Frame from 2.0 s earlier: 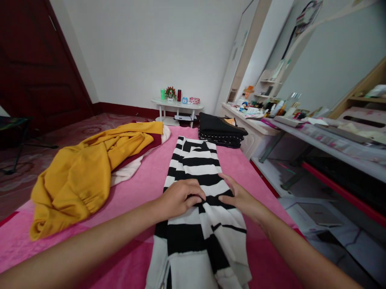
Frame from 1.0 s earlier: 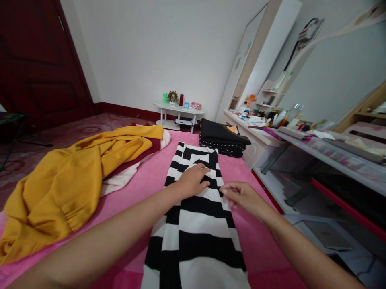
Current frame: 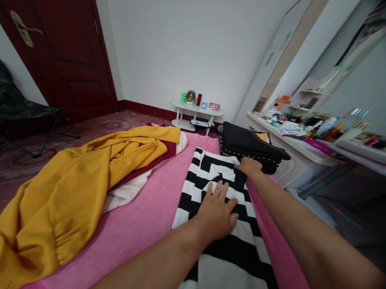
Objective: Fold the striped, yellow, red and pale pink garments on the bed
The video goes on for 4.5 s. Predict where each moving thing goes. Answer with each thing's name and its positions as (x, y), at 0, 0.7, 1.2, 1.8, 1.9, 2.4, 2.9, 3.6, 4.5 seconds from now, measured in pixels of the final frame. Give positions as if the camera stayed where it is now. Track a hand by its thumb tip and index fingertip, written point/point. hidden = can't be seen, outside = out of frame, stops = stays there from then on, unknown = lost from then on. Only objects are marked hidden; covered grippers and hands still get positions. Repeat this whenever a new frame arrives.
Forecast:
black and white striped top: (218, 210) (219, 210) (218, 212) (220, 242) (220, 255) outside (248, 234) (219, 195) (219, 193)
left hand: (240, 215)/(237, 200) (239, 215)/(238, 198) (238, 212)/(231, 188) (225, 227)/(226, 200) (204, 244)/(218, 222) outside (210, 208)/(207, 209) (192, 163)/(190, 166) (223, 216)/(229, 198)
right hand: (237, 165)/(242, 164) (244, 157)/(242, 157) (230, 165)/(229, 161) (241, 211)/(238, 194) (265, 259)/(250, 229) outside (295, 219)/(273, 202) (246, 173)/(245, 173) (222, 221)/(226, 192)

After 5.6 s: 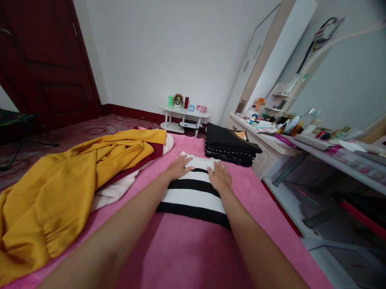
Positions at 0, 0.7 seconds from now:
left hand: (193, 168)/(192, 159) (185, 169)/(188, 164)

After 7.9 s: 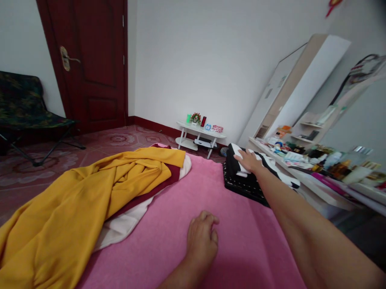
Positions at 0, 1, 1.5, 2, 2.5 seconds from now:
left hand: (211, 234)/(219, 225) (205, 221)/(209, 213) (148, 202)/(156, 191) (92, 180)/(73, 175) (82, 183)/(79, 184)

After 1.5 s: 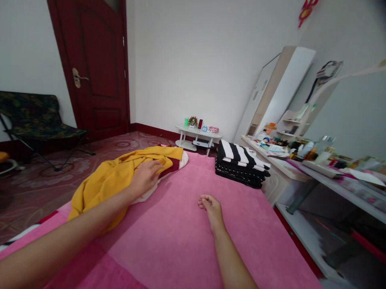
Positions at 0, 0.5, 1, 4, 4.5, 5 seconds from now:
yellow long-sleeved top: (115, 181) (118, 182) (121, 181) hidden (206, 206) (202, 193)
left hand: (159, 176)/(164, 170) (122, 166)/(108, 165) (118, 166)/(115, 168) unknown

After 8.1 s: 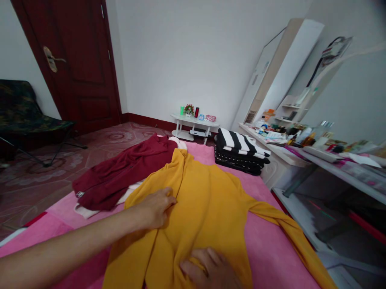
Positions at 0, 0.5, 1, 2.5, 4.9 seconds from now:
yellow long-sleeved top: (199, 221) (198, 228) (207, 229) (206, 209) (208, 225)
left hand: (165, 215)/(177, 205) (142, 187)/(148, 191) (182, 194)/(183, 187) (189, 164)/(188, 151) unknown
right hand: (192, 277)/(185, 266) (264, 282)/(251, 261) (289, 212)/(284, 204) (243, 178)/(242, 175) outside

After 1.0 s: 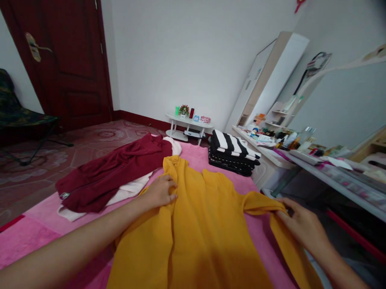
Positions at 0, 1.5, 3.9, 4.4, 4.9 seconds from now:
yellow long-sleeved top: (199, 229) (199, 210) (200, 225) (199, 230) (199, 230)
left hand: (176, 195)/(176, 188) (183, 164)/(182, 152) unknown
right hand: (275, 211)/(272, 203) (235, 178)/(234, 176) outside outside outside

